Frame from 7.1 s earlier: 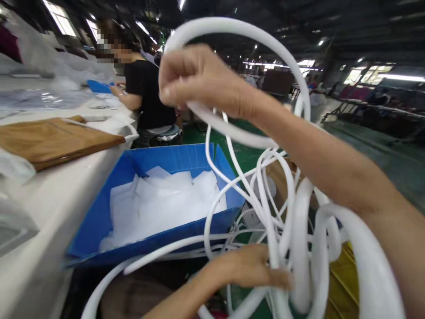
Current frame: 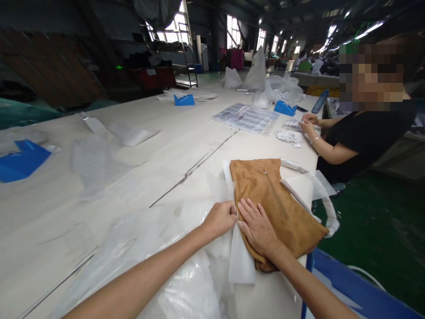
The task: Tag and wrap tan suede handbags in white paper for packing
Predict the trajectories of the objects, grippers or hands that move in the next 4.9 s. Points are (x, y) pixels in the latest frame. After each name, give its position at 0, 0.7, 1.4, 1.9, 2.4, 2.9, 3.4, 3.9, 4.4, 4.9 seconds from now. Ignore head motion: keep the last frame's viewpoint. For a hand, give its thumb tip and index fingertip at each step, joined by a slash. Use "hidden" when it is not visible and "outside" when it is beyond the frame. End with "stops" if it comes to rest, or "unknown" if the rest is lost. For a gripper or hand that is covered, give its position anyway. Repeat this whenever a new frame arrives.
tan suede handbag: (272, 211) (270, 210) (268, 207) (269, 211) (263, 213) (263, 214) (267, 214) stops
white wrapping paper strip: (234, 213) (229, 190) (257, 201) (255, 198) (255, 198) (254, 197) (303, 173) (262, 188) (254, 188) (260, 192)
left hand: (228, 214)/(233, 218) (219, 191)/(227, 195) (258, 189)/(255, 192) (256, 188)/(253, 190) (255, 188)/(252, 191) (255, 189)/(252, 191) (255, 189)/(253, 191) (255, 187)/(255, 188) (249, 173)/(244, 177) (261, 188)/(257, 190)
right hand: (241, 221)/(237, 205) (241, 221)/(237, 205) (239, 221)/(240, 218) (268, 213)/(260, 214) (294, 192)/(291, 194) unknown

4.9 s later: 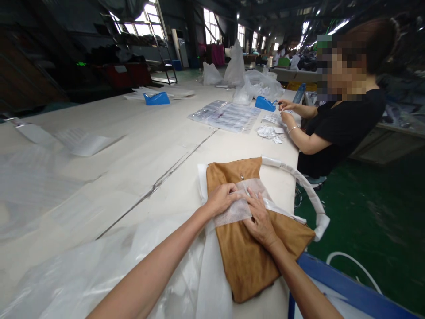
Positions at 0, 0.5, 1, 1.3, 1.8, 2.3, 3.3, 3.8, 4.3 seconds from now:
left hand: (240, 197)/(236, 198) (232, 192)/(228, 196) (230, 192)/(228, 194) (231, 192)/(229, 195) (225, 187)/(222, 190) (235, 194)/(232, 197) (233, 196)/(231, 197) (234, 196)/(231, 195) (232, 187)/(229, 188)
right hand: (245, 214)/(236, 208) (252, 208)/(244, 208) (259, 206)/(251, 208) (260, 207)/(254, 207) (261, 205)/(256, 204) (256, 202)/(254, 202) (251, 192)/(256, 192) (259, 198)/(255, 190) (242, 216)/(235, 204)

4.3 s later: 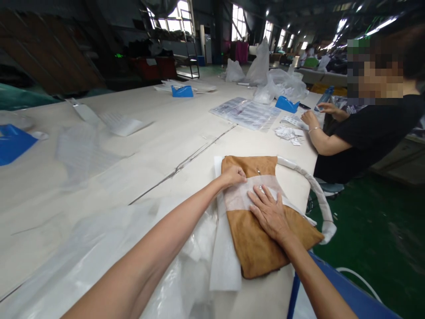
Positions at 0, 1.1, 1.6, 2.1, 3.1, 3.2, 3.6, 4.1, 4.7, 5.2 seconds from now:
piece of clear tape: hidden hidden hidden hidden outside outside hidden hidden outside (280, 223)
right hand: (253, 206)/(247, 194) (242, 219)/(237, 200) unknown

